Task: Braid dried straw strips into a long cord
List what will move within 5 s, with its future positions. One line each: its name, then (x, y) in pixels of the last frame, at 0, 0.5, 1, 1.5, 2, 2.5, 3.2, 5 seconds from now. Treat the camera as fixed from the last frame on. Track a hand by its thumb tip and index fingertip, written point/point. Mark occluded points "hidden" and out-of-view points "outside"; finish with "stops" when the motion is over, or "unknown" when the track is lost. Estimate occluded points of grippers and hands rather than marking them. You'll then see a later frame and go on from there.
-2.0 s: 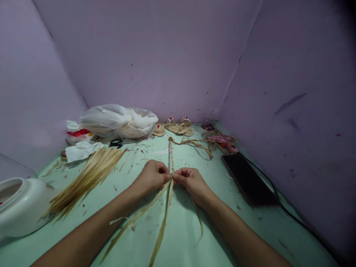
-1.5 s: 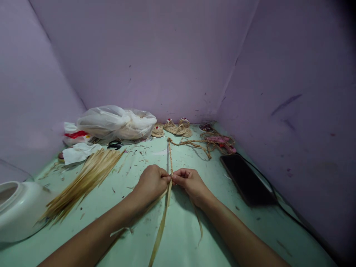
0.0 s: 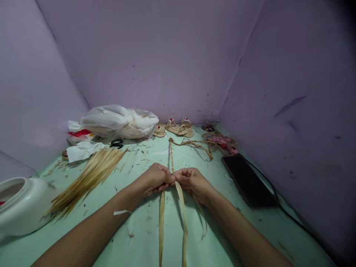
left hand: (176, 180)/(172, 182) (176, 177)/(175, 185) (171, 183)/(169, 184) (172, 181)/(171, 184) (172, 180)/(169, 182) (172, 185)/(172, 188) (173, 185)/(174, 188) (169, 176)/(168, 178)
right hand: (173, 175)/(174, 179) (173, 180)/(173, 179) (178, 183)/(177, 184) (175, 188)/(173, 192) (174, 173)/(175, 173) (175, 187)/(179, 189) (175, 192)/(185, 194) (169, 179)/(173, 184)

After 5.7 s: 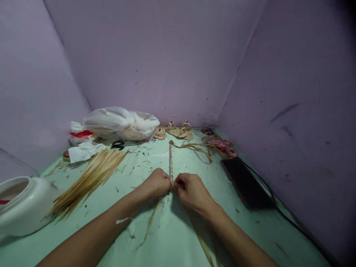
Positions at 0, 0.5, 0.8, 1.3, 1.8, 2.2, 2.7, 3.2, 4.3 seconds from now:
right hand: (177, 185)/(175, 189) (174, 193)/(172, 199) (178, 175)/(177, 181) (170, 186)/(172, 190) (171, 186)/(173, 188) (168, 185)/(173, 189) (177, 191)/(178, 197) (169, 201)/(172, 211) (172, 191)/(171, 190)

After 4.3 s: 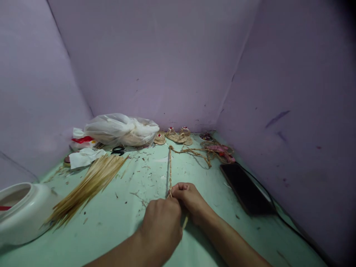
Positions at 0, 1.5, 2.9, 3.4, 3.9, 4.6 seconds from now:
left hand: (177, 215)/(176, 212) (169, 201)/(168, 203) unknown
right hand: (172, 196)/(171, 195) (171, 207)/(171, 214) (171, 198)/(171, 199) (169, 196)/(173, 199) (171, 197)/(173, 197) (173, 195)/(173, 197)

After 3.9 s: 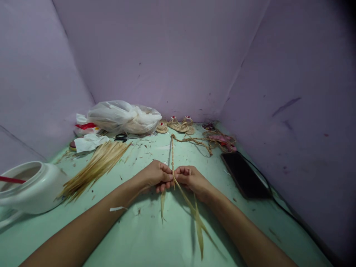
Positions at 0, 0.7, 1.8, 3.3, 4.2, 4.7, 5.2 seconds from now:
left hand: (175, 179)/(174, 184) (173, 180)/(168, 183) (170, 185)/(171, 186) (176, 197)/(175, 199) (171, 186)/(171, 188) (170, 187)/(169, 190) (173, 185)/(174, 189)
right hand: (173, 179)/(174, 180) (174, 179)/(174, 180) (173, 197)/(171, 196) (172, 182)/(171, 181) (179, 185)/(177, 187) (171, 197)/(173, 204) (173, 183)/(174, 188)

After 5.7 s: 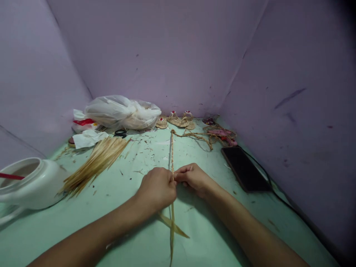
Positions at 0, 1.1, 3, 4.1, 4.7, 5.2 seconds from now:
left hand: (173, 183)/(171, 190) (170, 182)/(170, 185) (176, 197)/(174, 200) (170, 185)/(170, 188) (171, 181)/(168, 185) (162, 182)/(163, 186)
right hand: (175, 179)/(172, 181) (178, 181)/(174, 182) (169, 178)/(171, 180) (176, 196)/(175, 198) (170, 176)/(172, 179) (167, 185)/(172, 185)

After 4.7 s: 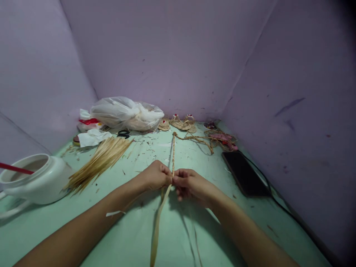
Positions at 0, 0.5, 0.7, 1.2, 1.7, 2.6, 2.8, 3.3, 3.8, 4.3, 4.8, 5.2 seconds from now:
single dried straw strip: hidden hidden hidden (111, 161) (113, 158) (126, 178) (128, 177) (137, 187) (135, 208) (139, 193) (138, 198) (140, 206)
left hand: (172, 182)/(170, 186) (164, 182)/(164, 186) (134, 150)/(138, 152) (121, 149)/(123, 150) (124, 149)/(126, 150) (153, 177)/(156, 177) (152, 173)/(153, 174) (158, 182)/(160, 184) (167, 184)/(166, 183) (164, 185)/(165, 185) (167, 184)/(165, 189) (169, 184)/(166, 185)
right hand: (172, 177)/(174, 179) (169, 185)/(173, 185) (167, 183)/(175, 186) (165, 182)/(173, 185) (166, 181)/(174, 185) (170, 182)/(173, 185) stops

